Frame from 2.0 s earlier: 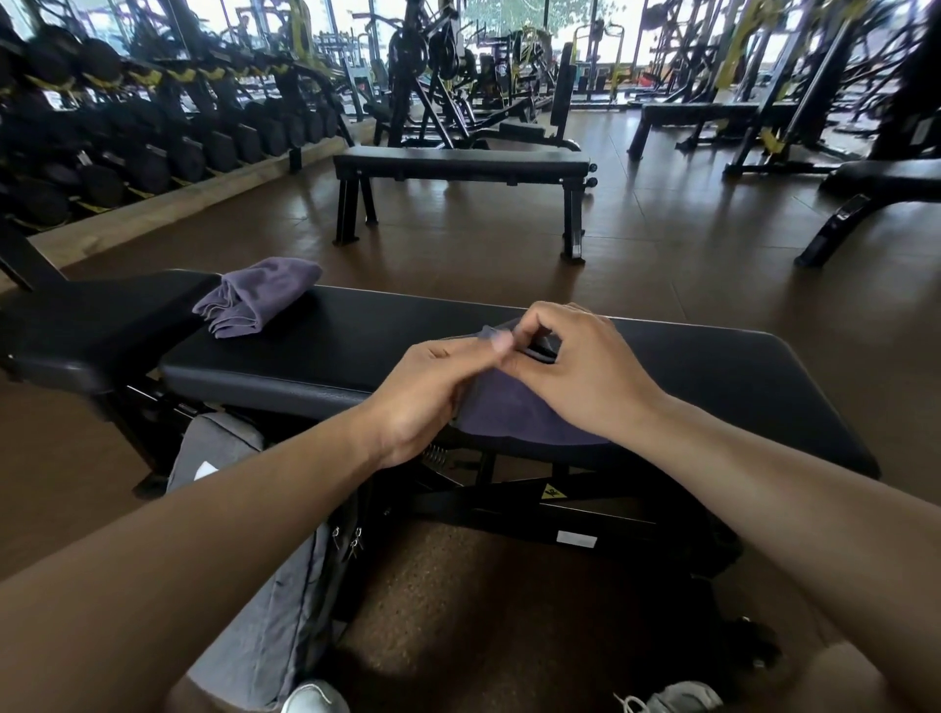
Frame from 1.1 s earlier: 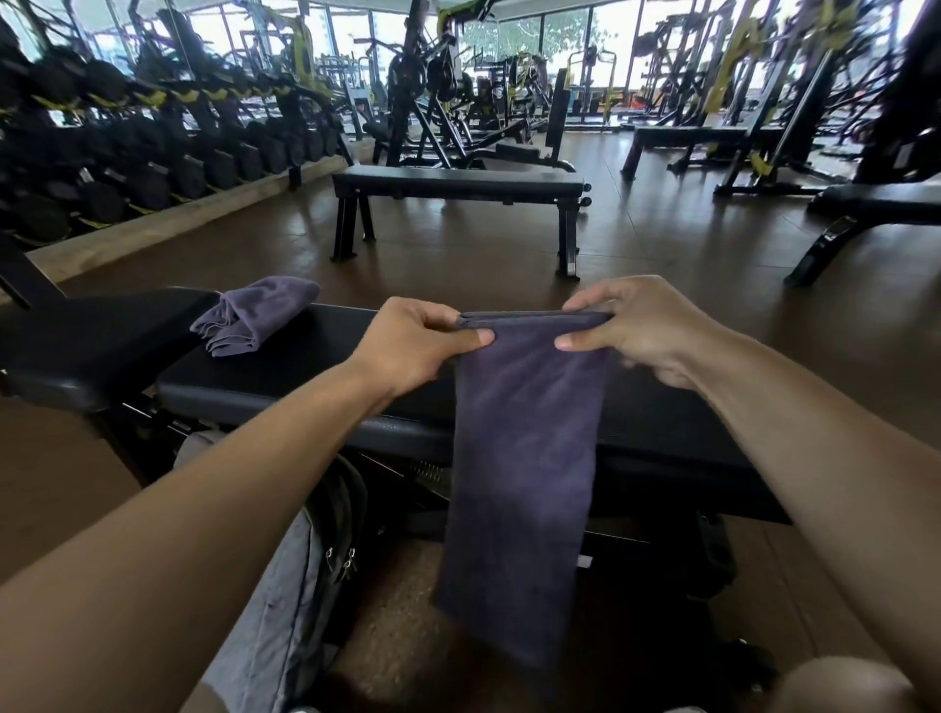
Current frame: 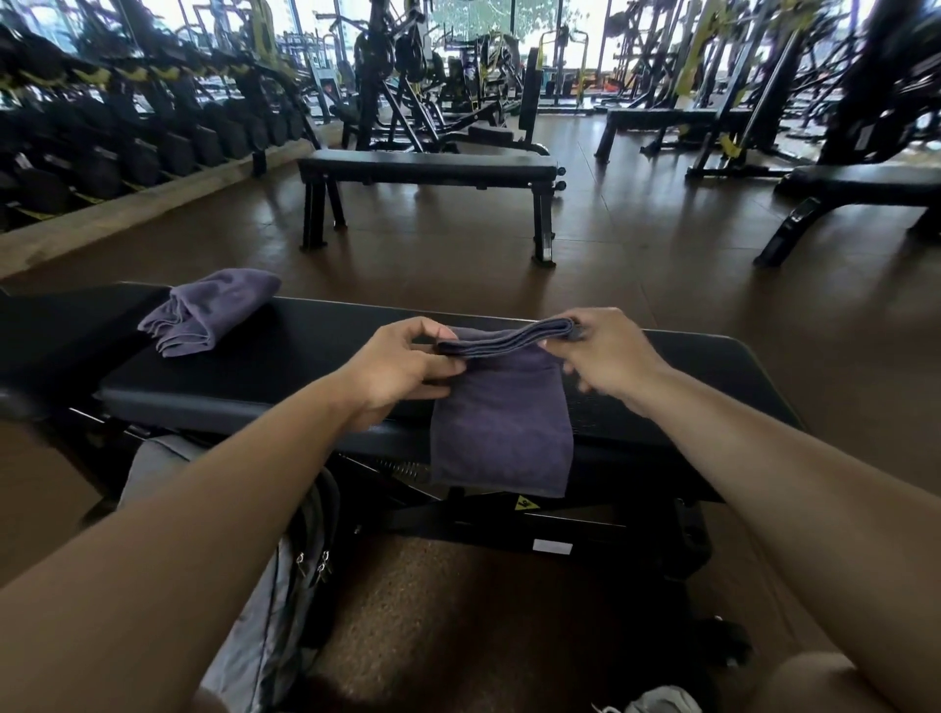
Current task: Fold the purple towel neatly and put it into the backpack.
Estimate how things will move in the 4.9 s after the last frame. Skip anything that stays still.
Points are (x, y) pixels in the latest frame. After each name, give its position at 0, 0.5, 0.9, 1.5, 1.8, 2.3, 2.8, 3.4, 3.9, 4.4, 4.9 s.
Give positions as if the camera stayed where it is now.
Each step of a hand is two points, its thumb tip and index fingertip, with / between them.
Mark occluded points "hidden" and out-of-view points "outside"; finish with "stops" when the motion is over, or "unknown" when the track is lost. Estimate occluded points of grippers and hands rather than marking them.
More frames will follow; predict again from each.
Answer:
purple towel: (503, 400) (506, 375) (506, 383) (508, 387) (510, 389) (517, 386) (506, 408) (490, 392) (499, 364) (490, 354) (423, 361)
left hand: (461, 371)/(457, 345) (470, 348)/(470, 325) (458, 325)/(464, 328) (464, 403)/(459, 408) (464, 375)/(442, 388) (486, 408)/(461, 361) (486, 371)/(484, 365) (465, 342)/(472, 348) (479, 362)/(486, 352) (439, 348)/(478, 336) (375, 353)/(404, 336)
right hand: (538, 336)/(543, 334) (532, 328)/(524, 314) (538, 368)/(536, 351) (535, 404)/(540, 374) (538, 421)/(553, 364) (537, 358)/(562, 351) (530, 342)/(532, 350) (513, 385)/(504, 373) (522, 372)/(509, 347) (540, 338)/(535, 328) (455, 342)/(459, 351)

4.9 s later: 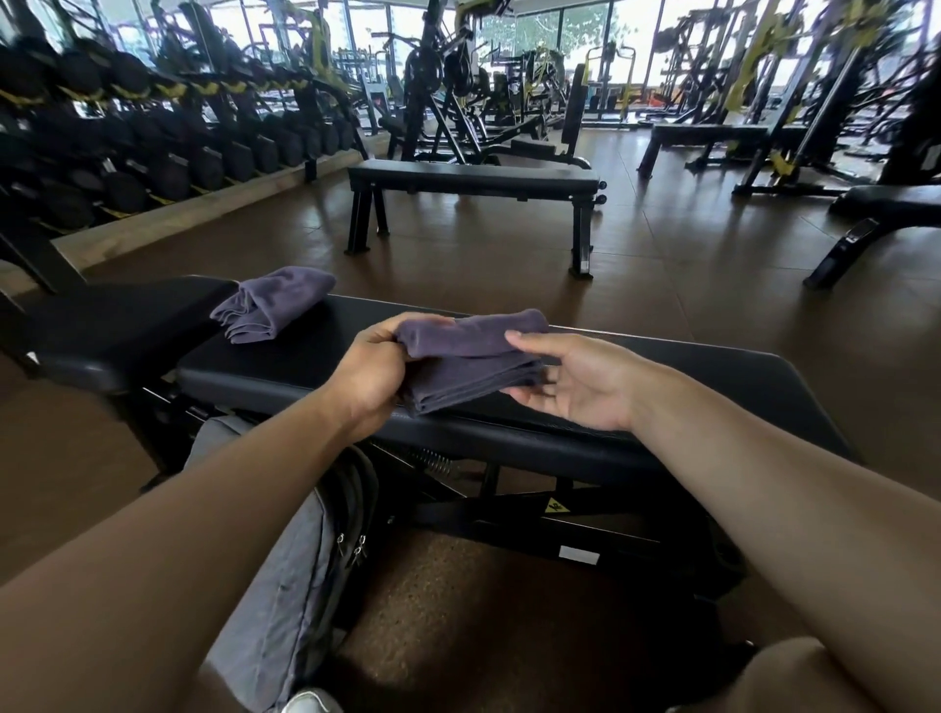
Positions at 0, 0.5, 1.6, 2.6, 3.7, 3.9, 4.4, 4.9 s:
purple towel: (470, 357) (474, 406) (362, 371) (314, 439) hidden hidden hidden (297, 512)
gray backpack: (282, 581) (282, 581) (282, 581) (257, 557) (206, 593) (212, 589) (216, 588) (222, 590)
left hand: (426, 347)/(454, 333) (476, 367)/(486, 370) (309, 339)/(319, 352) (257, 463)/(261, 480) (197, 509)/(195, 525) (203, 503)/(203, 518) (197, 512)/(195, 528) (195, 510)/(196, 526)
right hand: (502, 340)/(503, 350) (493, 349)/(497, 302) (398, 360)/(400, 365) (334, 410)/(348, 406) (303, 476)/(293, 471) (292, 479)/(295, 467) (255, 511)/(283, 498) (278, 492)/(297, 486)

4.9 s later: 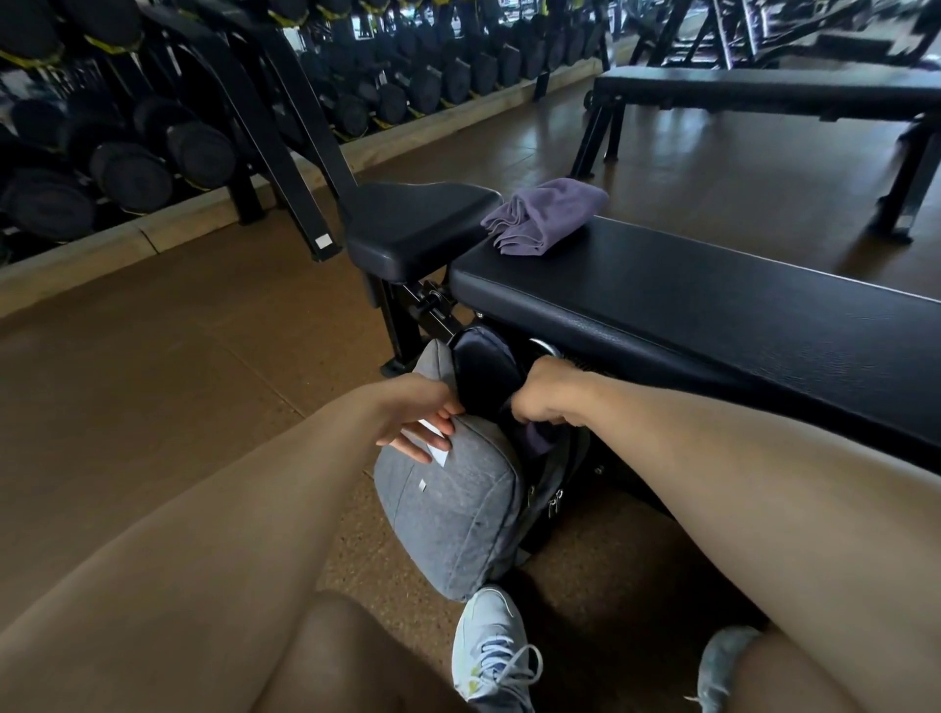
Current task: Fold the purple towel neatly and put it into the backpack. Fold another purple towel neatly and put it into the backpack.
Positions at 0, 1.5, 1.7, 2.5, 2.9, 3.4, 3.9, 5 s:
purple towel: (544, 215) (544, 215) (555, 217) (845, 318) (831, 314) outside (879, 491) outside
gray backpack: (463, 482) (483, 473) stops
left hand: (457, 406)/(453, 419) (567, 262)/(526, 235) (568, 256)/(550, 244) (827, 350)/(819, 299) (758, 333)/(757, 335) outside (882, 364)/outside (630, 342)/(659, 345)
right hand: (525, 412)/(540, 411) (741, 335)/(739, 309) (780, 358)/(777, 332) (909, 358)/(927, 333) outside outside outside outside

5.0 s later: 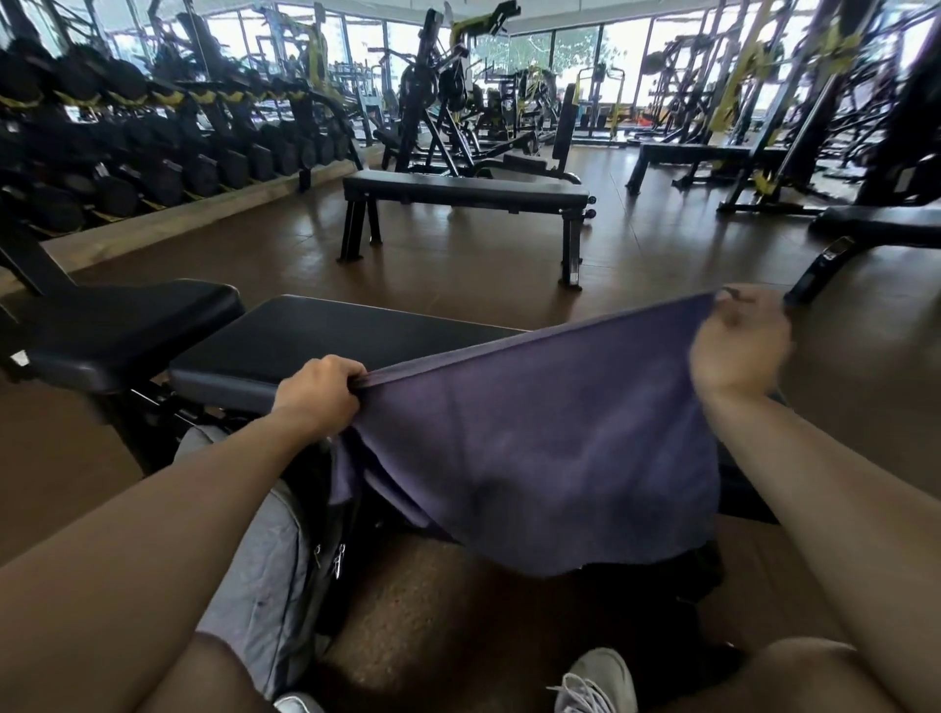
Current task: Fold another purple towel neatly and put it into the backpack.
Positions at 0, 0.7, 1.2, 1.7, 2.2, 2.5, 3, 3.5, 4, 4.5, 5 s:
purple towel: (551, 441) (524, 442) (531, 419) (535, 416) (540, 419) (535, 408) (532, 399) (545, 399) (588, 397) (514, 410) (518, 417)
left hand: (339, 403)/(360, 401) (330, 339)/(341, 335) (428, 344)/(416, 327) (457, 326)/(434, 309) (408, 305)/(386, 277) (534, 350)/(527, 318) (744, 506)/(756, 456) (763, 428)/(748, 452) (737, 368)/(718, 435) (442, 392)/(443, 444) (424, 406)/(410, 436)
right hand: (735, 297)/(725, 290) (737, 357)/(734, 352) (676, 361)/(705, 343) (685, 353)/(709, 345) (683, 351)/(710, 343) (720, 362)/(721, 343) (725, 404)/(745, 378) (783, 372)/(764, 356) (733, 265)/(751, 237) (482, 294)/(503, 247) (508, 318)/(506, 300)

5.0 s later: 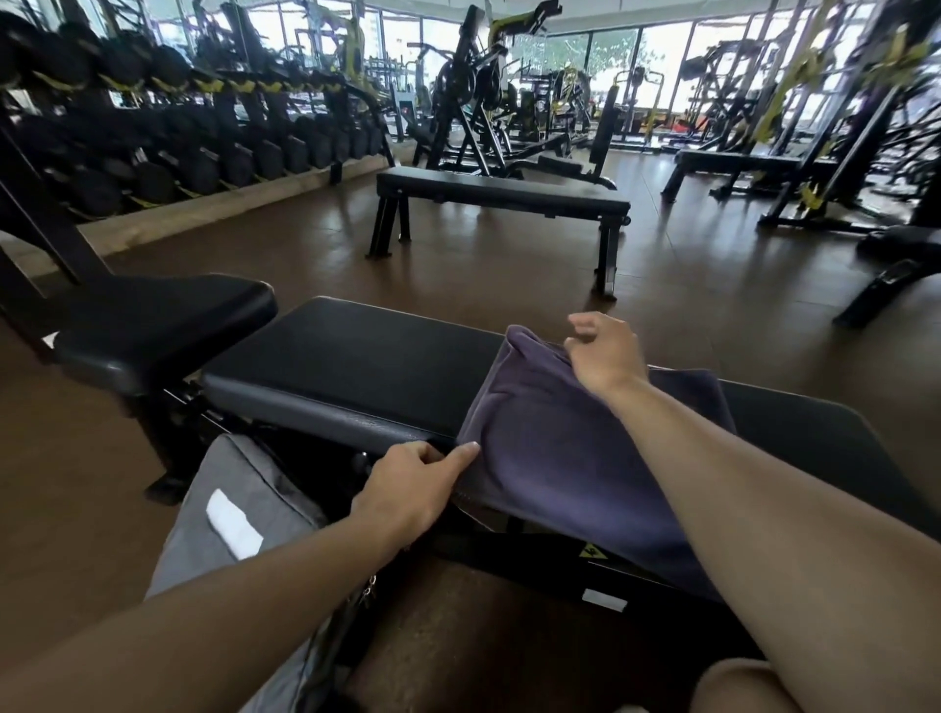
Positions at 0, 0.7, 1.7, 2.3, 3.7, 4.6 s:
purple towel: (581, 456) (590, 459) (615, 497) (627, 491) (557, 521) (533, 506)
left hand: (481, 441)/(460, 471) (460, 401)/(448, 401) (527, 405)/(528, 420) (490, 410)/(486, 369) (560, 362)/(565, 389) (535, 377)/(522, 390)
right hand: (568, 340)/(565, 320) (657, 406)/(677, 383) (728, 365)/(727, 357) (721, 378)/(720, 366) (550, 403)/(561, 390) (579, 428)/(613, 442)

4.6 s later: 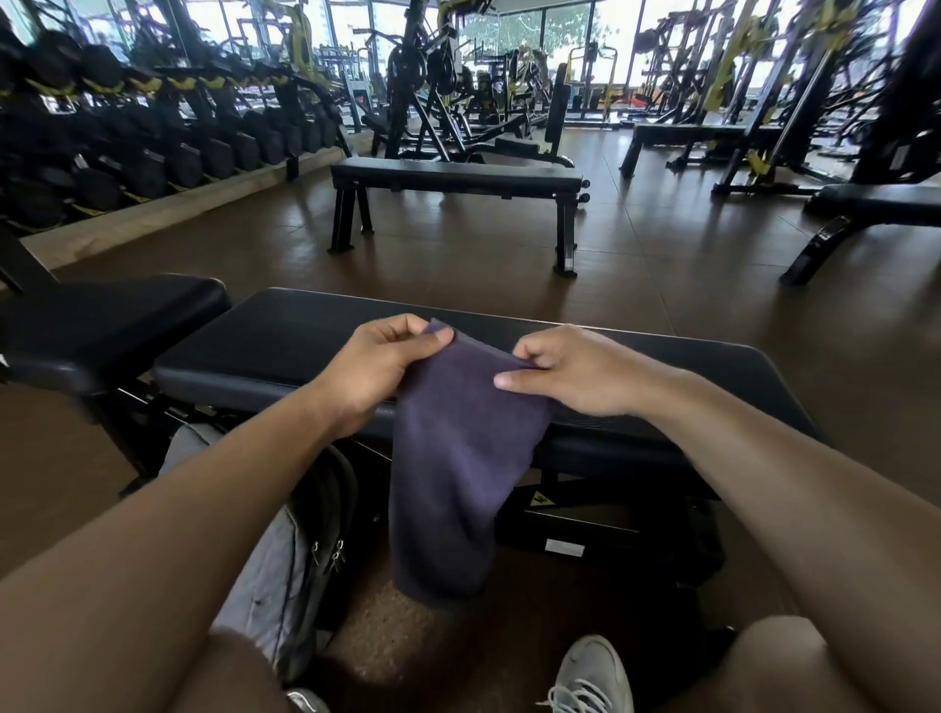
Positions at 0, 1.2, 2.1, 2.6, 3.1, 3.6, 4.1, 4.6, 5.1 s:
purple towel: (459, 448) (533, 422) (586, 390) (579, 389) (586, 389) (562, 387) (514, 400) (522, 387) (533, 393)
left hand: (453, 336)/(442, 348) (482, 503)/(510, 468) (501, 383)/(451, 390) (418, 387)/(436, 382) (469, 397)/(442, 387) (479, 398)/(464, 403) (450, 381)/(450, 392) (476, 372)/(469, 354) (469, 386)/(467, 319)
right hand: (495, 377)/(527, 388) (551, 274)/(538, 294) (680, 353)/(670, 364) (684, 347)/(674, 354) (681, 346)/(678, 351) (554, 303)/(557, 311) (473, 342)/(485, 367) (530, 364)/(565, 338) (537, 390)/(577, 332)

